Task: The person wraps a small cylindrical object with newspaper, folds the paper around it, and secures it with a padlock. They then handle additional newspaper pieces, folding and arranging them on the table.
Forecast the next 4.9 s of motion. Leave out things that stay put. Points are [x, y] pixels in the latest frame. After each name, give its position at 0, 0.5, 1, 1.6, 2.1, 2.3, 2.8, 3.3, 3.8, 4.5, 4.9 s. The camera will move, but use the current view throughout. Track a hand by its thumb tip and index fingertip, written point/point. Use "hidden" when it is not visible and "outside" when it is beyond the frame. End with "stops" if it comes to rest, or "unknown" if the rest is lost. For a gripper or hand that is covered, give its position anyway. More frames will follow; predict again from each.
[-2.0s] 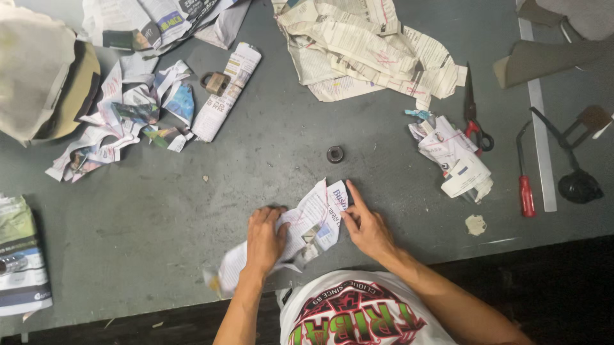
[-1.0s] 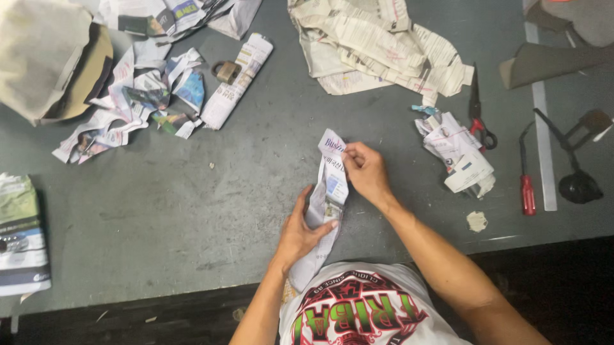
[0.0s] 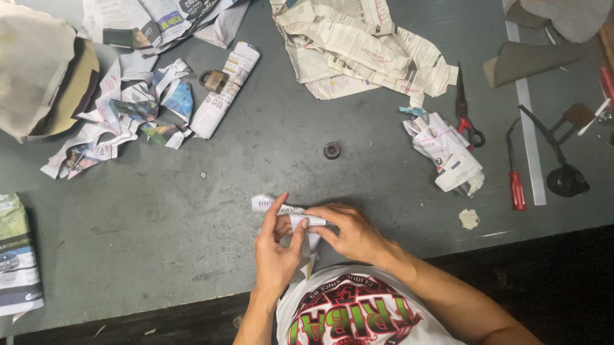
white folded paper strip with brown patch: [297, 222] [299, 232] [299, 227] [294, 190] [332, 126] [333, 116] [334, 129] [372, 120] stops
small dark metal cylinder: [332, 150] [332, 150] [332, 150] [338, 145] [355, 117] [354, 122] [349, 124] [380, 109] stops
cream fabric pouch: [40, 75] [40, 75] [40, 75] [40, 75] [40, 75] [40, 75] [40, 75] [40, 75] [40, 75] outside outside
left hand: [305, 224]/[286, 194] [314, 234]/[293, 205] [307, 230]/[285, 198] [292, 178]/[276, 169] [331, 116]/[321, 112] [340, 113]/[329, 109] [325, 127]/[300, 108] [241, 174]/[235, 165] [120, 118]/[107, 110] [34, 68]/[20, 31] outside
right hand: [314, 231]/[308, 212] [316, 236]/[314, 223] [317, 216]/[313, 195] [336, 161]/[333, 136] [352, 128]/[357, 103] [350, 132]/[354, 108] [348, 137]/[351, 111] [330, 207]/[329, 184] [350, 189]/[348, 170] [303, 155]/[297, 139] [128, 71]/[107, 61]

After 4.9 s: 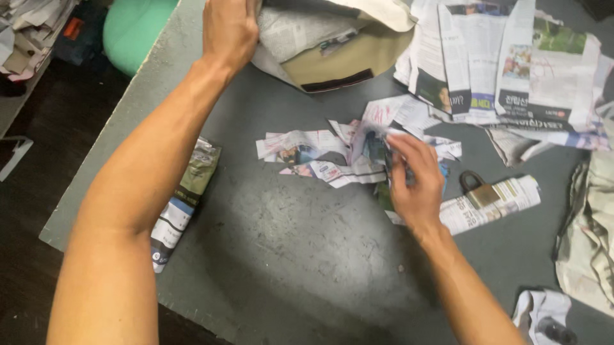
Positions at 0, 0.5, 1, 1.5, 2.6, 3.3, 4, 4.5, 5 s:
cream fabric pouch: [321, 34] [299, 23] [309, 33] [295, 22] [363, 102] [363, 102] hidden hidden hidden
Manila Standard newspaper sheet: [302, 34] [302, 34] [302, 34] [286, 53] [495, 343] [477, 343] [395, 311] [408, 324] outside
colorful folded newspaper bundle: hidden hidden hidden hidden [498, 329] outside outside outside outside
left hand: outside/[252, 3] [257, 16]/outside [280, 16]/[275, 3] [277, 17]/[272, 2] [441, 315]/[442, 295] [437, 329]/[433, 310] [351, 303]/[353, 291] [362, 310]/[361, 298] [389, 340]/[393, 336]
right hand: [396, 157]/[391, 139] [355, 42]/[365, 7] [334, 61]/[333, 61] [312, 36]/[302, 41] [451, 324]/[448, 294] outside/[477, 333] outside outside outside/[422, 318]

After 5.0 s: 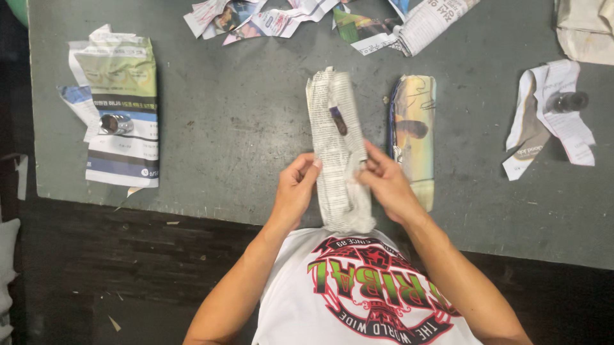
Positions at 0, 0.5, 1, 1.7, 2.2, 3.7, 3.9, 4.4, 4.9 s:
Manila Standard newspaper sheet: [339, 149] [324, 144] [338, 143] [339, 142] [356, 140] [350, 139] stops
long newspaper headline strip: hidden hidden hidden hidden hidden [300, 168] [300, 168] [319, 179] [304, 174]
left hand: [320, 162]/[328, 160] [333, 191]/[317, 139] [303, 178]/[296, 143] [281, 169]/[277, 142] [280, 169]/[263, 139] [295, 179]/[301, 168] [281, 178]/[281, 162] [316, 192]/[278, 153] [280, 175]/[268, 154]
right hand: [354, 172]/[357, 138] [342, 164]/[365, 130] [363, 148]/[383, 112] [391, 157]/[395, 146] [424, 149]/[426, 145] [317, 180]/[331, 142] [319, 183]/[323, 154] [337, 171]/[335, 166] [318, 191]/[314, 161]

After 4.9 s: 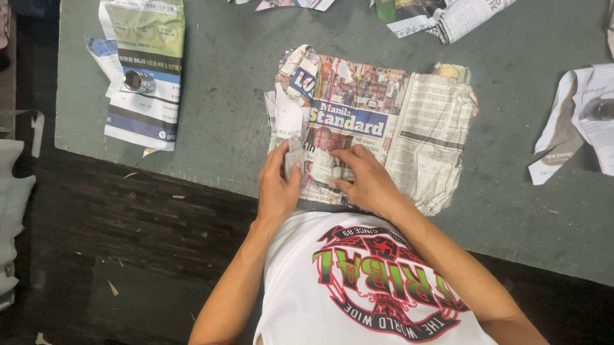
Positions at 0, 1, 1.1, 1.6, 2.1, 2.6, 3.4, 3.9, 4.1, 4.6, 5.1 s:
long newspaper headline strip: [321, 165] [367, 150] [364, 143] [409, 133] [424, 131] [417, 127] [390, 138] [384, 135] [386, 133] [384, 121] [387, 120]
left hand: [297, 164]/[287, 141] [234, 149]/[219, 127] [239, 148]/[222, 126] [284, 155]/[276, 131] [336, 99]/[349, 82] [297, 99]/[276, 94] [225, 137]/[224, 127] [220, 131]/[221, 120] [218, 129]/[218, 122] [237, 117]/[236, 96] [442, 176]/[447, 145]
right hand: [333, 184]/[332, 153] [434, 160]/[427, 138] [453, 156]/[446, 136] [517, 142]/[523, 124] [544, 154]/[559, 137] [567, 157]/[591, 140] [551, 143]/[580, 128] [567, 137]/[581, 123] [576, 139]/[578, 127] [555, 123]/[561, 112] [424, 162]/[419, 153]

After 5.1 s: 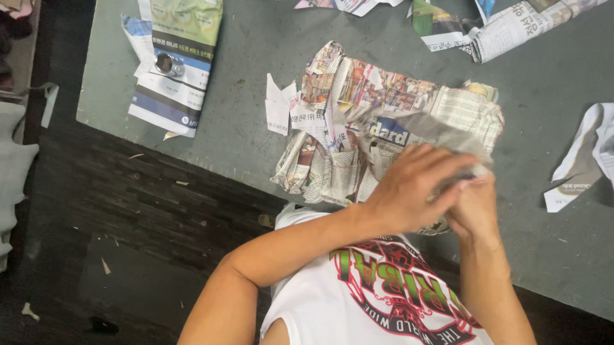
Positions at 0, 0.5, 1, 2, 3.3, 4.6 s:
long newspaper headline strip: [413, 127] [396, 131] stops
short pink-edged white paper strip: [280, 105] [269, 105] [303, 108] [370, 185] [407, 169] [393, 164]
long pink-edged white paper cutout: [317, 125] [317, 125] [317, 125] [317, 125] [313, 118] [330, 122]
left hand: [467, 184]/[475, 154] [278, 137]/[269, 98] [276, 120]/[272, 111] [375, 176]/[373, 135] [311, 129]/[287, 107] [306, 122]/[304, 119]
right hand: [442, 172]/[438, 163] [437, 179]/[444, 149] [399, 165]/[402, 136] [386, 193]/[382, 194] [474, 172]/[476, 171] [457, 169]/[463, 149]

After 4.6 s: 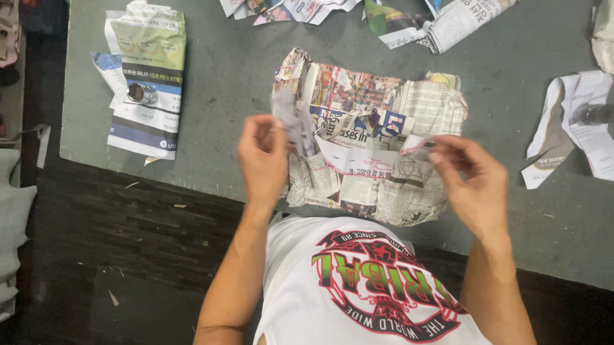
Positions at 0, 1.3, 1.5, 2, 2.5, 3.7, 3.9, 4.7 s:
long pink-edged white paper cutout: [296, 125] [391, 165] [387, 168] [390, 164] [395, 166] [420, 167] [425, 169] [352, 162]
left hand: [281, 127]/[278, 124] [381, 184]/[390, 149] [353, 167]/[358, 137] [310, 157]/[308, 136] [284, 152]/[282, 126] [313, 162]/[311, 137] [324, 163]/[322, 135] [345, 174]/[345, 157]
right hand: [431, 159]/[435, 139] [413, 151]/[424, 114] [435, 140]/[450, 114] [487, 146]/[507, 123] [517, 156]/[535, 132] [551, 155]/[577, 136] [554, 162]/[575, 141] [363, 173]/[371, 125]

